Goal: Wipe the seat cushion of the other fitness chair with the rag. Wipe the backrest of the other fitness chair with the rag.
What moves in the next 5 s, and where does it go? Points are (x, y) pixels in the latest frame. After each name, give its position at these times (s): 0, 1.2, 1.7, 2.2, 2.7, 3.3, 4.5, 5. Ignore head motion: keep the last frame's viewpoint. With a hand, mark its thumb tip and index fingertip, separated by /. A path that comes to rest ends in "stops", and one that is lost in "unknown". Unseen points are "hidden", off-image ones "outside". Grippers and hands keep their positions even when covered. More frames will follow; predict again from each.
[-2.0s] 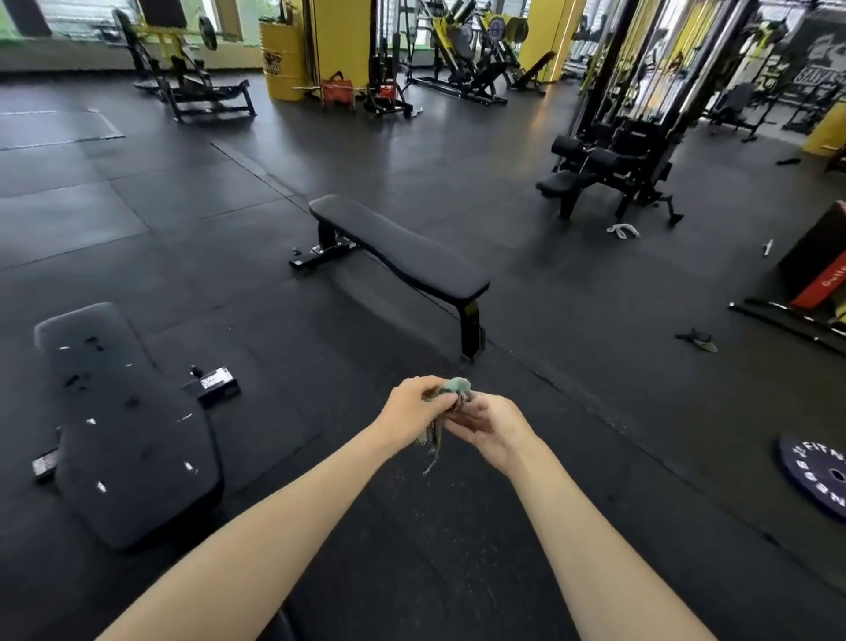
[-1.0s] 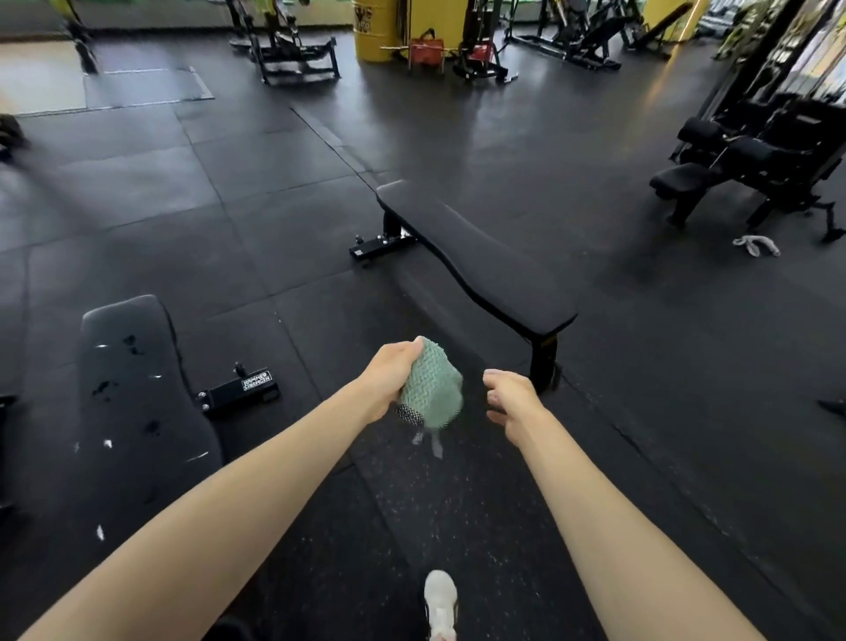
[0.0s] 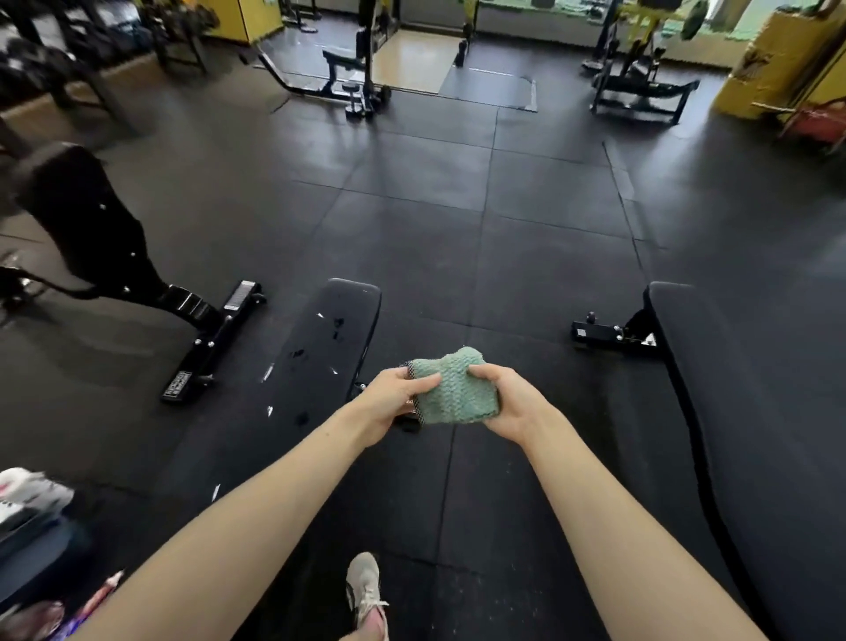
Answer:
green cleaning rag: (453, 389) (289, 278) (223, 404) (176, 511) (185, 562) (198, 558) (209, 579) (283, 569)
left hand: (440, 379)/(446, 377) (269, 278)/(267, 254) (222, 411)/(200, 393) (182, 516)/(159, 506) (187, 567)/(172, 568) (205, 577)/(195, 558) (207, 603)/(200, 581) (294, 589)/(272, 575)
right hand: (468, 378)/(451, 372) (288, 277)/(295, 275) (227, 403)/(225, 412) (171, 507)/(172, 517) (217, 502)/(222, 509) (224, 514)/(183, 500) (255, 528)/(226, 539) (270, 517)/(236, 532)

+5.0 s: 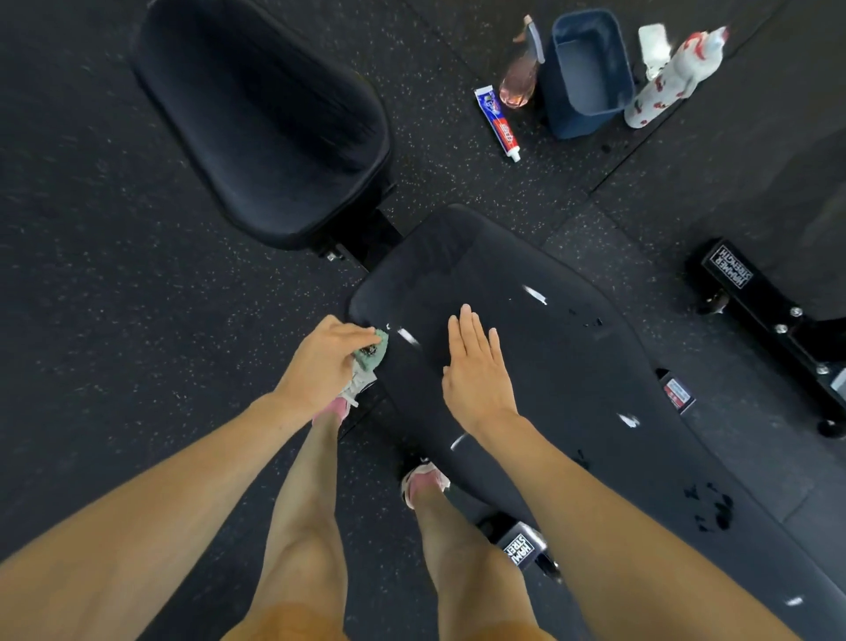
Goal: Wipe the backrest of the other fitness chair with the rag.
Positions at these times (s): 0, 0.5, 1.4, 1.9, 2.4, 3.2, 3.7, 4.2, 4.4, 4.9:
green cleaning rag: (371, 350) (417, 341) (460, 365) (483, 346) (462, 280) (528, 302) (486, 214) (552, 295) (491, 211) (593, 293)
left hand: (336, 356)/(373, 334) (397, 367)/(405, 334) (436, 370)/(453, 345) (462, 358)/(476, 330) (442, 295)/(450, 272) (501, 320)/(514, 294) (473, 220)/(473, 197) (528, 294)/(553, 275) (477, 212)/(482, 189) (571, 291)/(593, 278)
right hand: (451, 361)/(460, 309) (464, 364)/(461, 319) (508, 383)/(528, 327) (499, 377)/(555, 330) (532, 364)/(555, 325) (558, 368)/(584, 323) (565, 368)/(585, 329) (574, 367)/(600, 331) (576, 364)/(599, 332) (603, 389)/(632, 355)

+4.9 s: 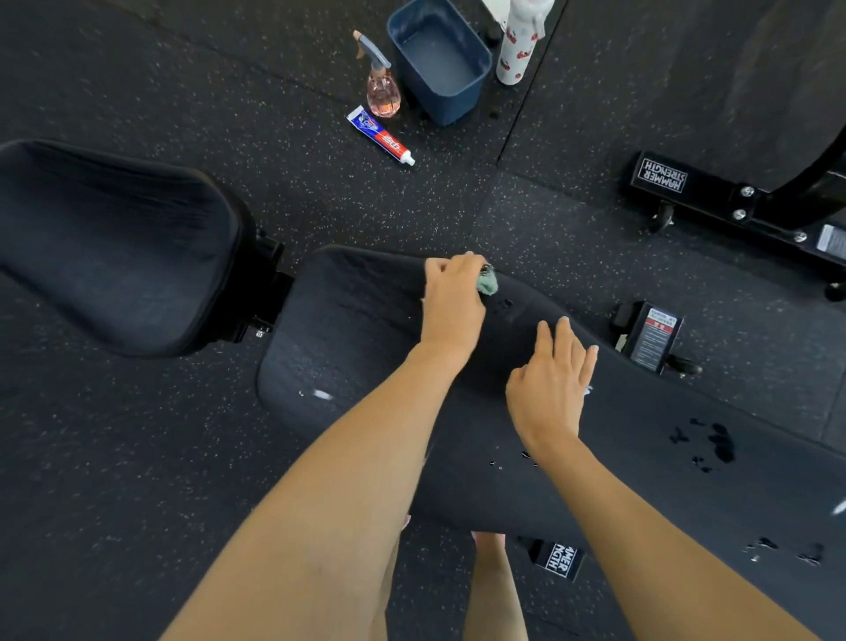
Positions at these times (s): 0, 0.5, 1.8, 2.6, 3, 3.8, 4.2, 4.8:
green cleaning rag: (485, 279) (407, 275) (458, 359) (418, 357) (455, 404) (451, 440) (340, 423) (350, 450)
left hand: (462, 286)/(480, 263) (391, 293)/(395, 264) (438, 375)/(447, 341) (400, 385)/(405, 349) (436, 427)/(444, 391) (431, 457)/(443, 420) (322, 452)/(325, 414) (335, 480)/(338, 443)
right hand: (535, 370)/(552, 323) (536, 357)/(573, 314) (514, 421)/(545, 356) (517, 418)/(508, 373) (512, 429)/(502, 384) (496, 446)/(490, 391) (484, 457)/(490, 393) (467, 467)/(489, 396)

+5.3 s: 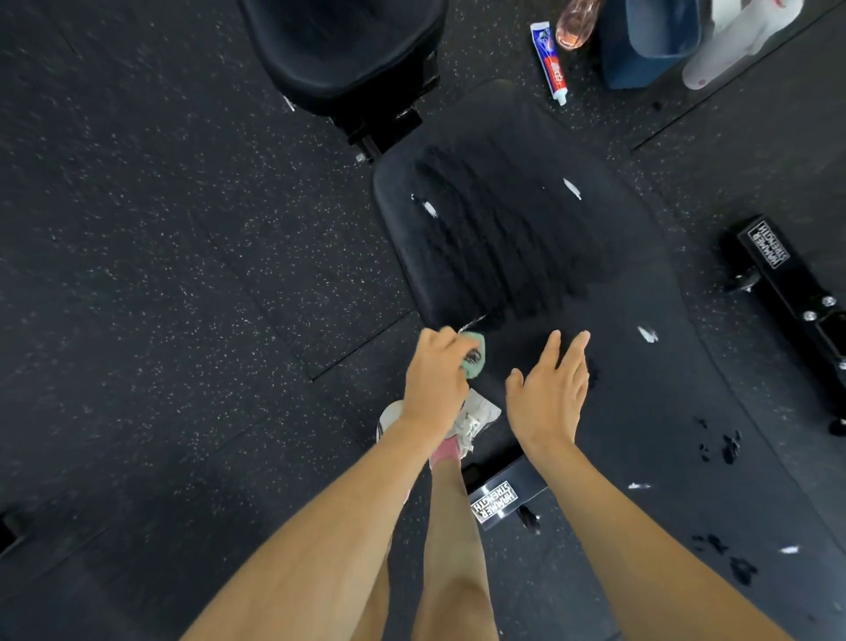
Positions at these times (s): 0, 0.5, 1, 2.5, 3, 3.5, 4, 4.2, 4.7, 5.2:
green cleaning rag: (472, 354) (449, 296) (529, 420) (589, 413) (593, 377) (549, 290) (625, 343) (584, 276) (671, 351) (675, 359)
left hand: (448, 373)/(471, 350) (429, 302)/(437, 275) (506, 417)/(528, 398) (564, 422)/(586, 397) (570, 388)/(585, 364) (534, 295)/(534, 278) (604, 350)/(617, 329) (569, 280)/(566, 256) (648, 352)/(664, 332) (652, 358)/(672, 337)
right hand: (519, 369)/(564, 332) (522, 398)/(551, 363) (588, 426)/(602, 389) (635, 433)/(644, 391) (637, 418)/(646, 376) (659, 418)/(675, 377) (680, 404)/(702, 365) (675, 390)/(714, 359) (699, 402)/(728, 361) (675, 385)/(715, 350)

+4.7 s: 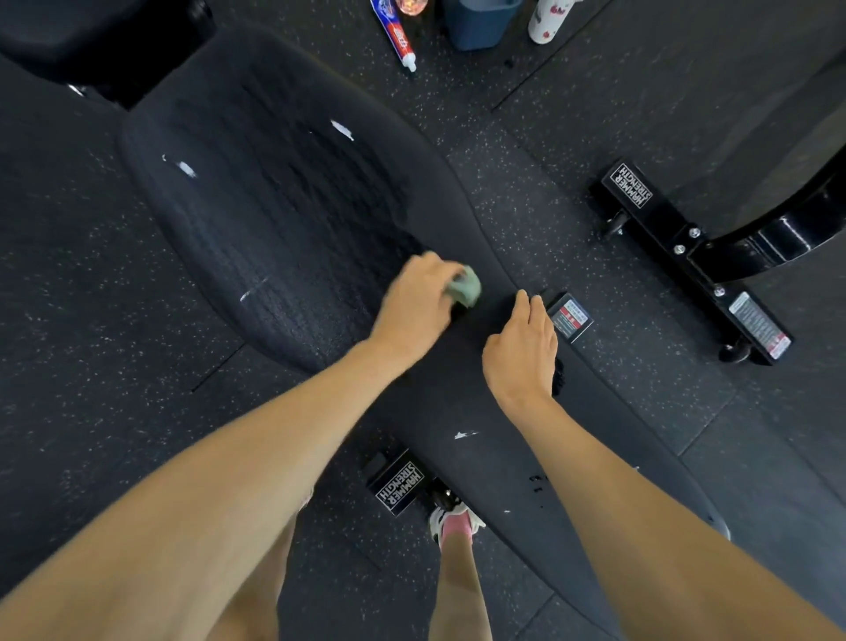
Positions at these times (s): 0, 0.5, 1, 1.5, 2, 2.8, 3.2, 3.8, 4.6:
green cleaning rag: (464, 286) (476, 295) (428, 192) (446, 174) (467, 213) (524, 319) (487, 272) (444, 288) (419, 309)
left hand: (440, 290)/(455, 268) (453, 297)/(473, 273) (406, 199)/(412, 173) (421, 182)/(435, 152) (440, 213)/(470, 199) (502, 332)/(522, 307) (463, 276)/(478, 251) (422, 299)/(434, 272) (400, 317)/(406, 291)
right hand: (506, 335)/(530, 289) (488, 324)/(525, 282) (485, 326)/(516, 305) (484, 331)/(508, 303) (489, 329)/(513, 299) (528, 338)/(558, 304) (578, 377)/(589, 346) (560, 399)/(588, 369) (537, 441)/(568, 405)

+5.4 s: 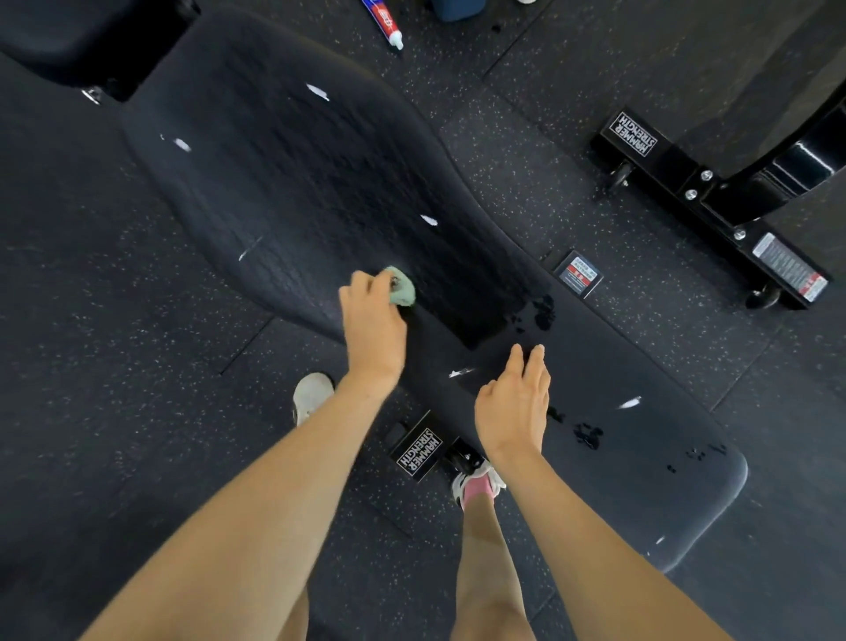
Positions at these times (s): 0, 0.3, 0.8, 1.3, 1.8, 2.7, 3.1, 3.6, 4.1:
green cleaning rag: (399, 287) (477, 355) (411, 329) (334, 309) (481, 414) (502, 421) (533, 457) (470, 351) (517, 381)
left hand: (383, 305)/(389, 275) (452, 367)/(471, 338) (395, 351)/(404, 321) (316, 327)/(322, 296) (459, 436)/(475, 401) (481, 436)/(492, 404) (512, 478)/(523, 449) (455, 370)/(457, 340) (498, 393)/(508, 362)
right hand: (501, 381)/(528, 341) (500, 380)/(532, 335) (492, 394)/(525, 352) (527, 395)/(529, 346) (530, 418)/(533, 368) (576, 454)/(577, 401) (586, 464)/(582, 412) (595, 450)/(591, 397) (610, 442)/(613, 390)

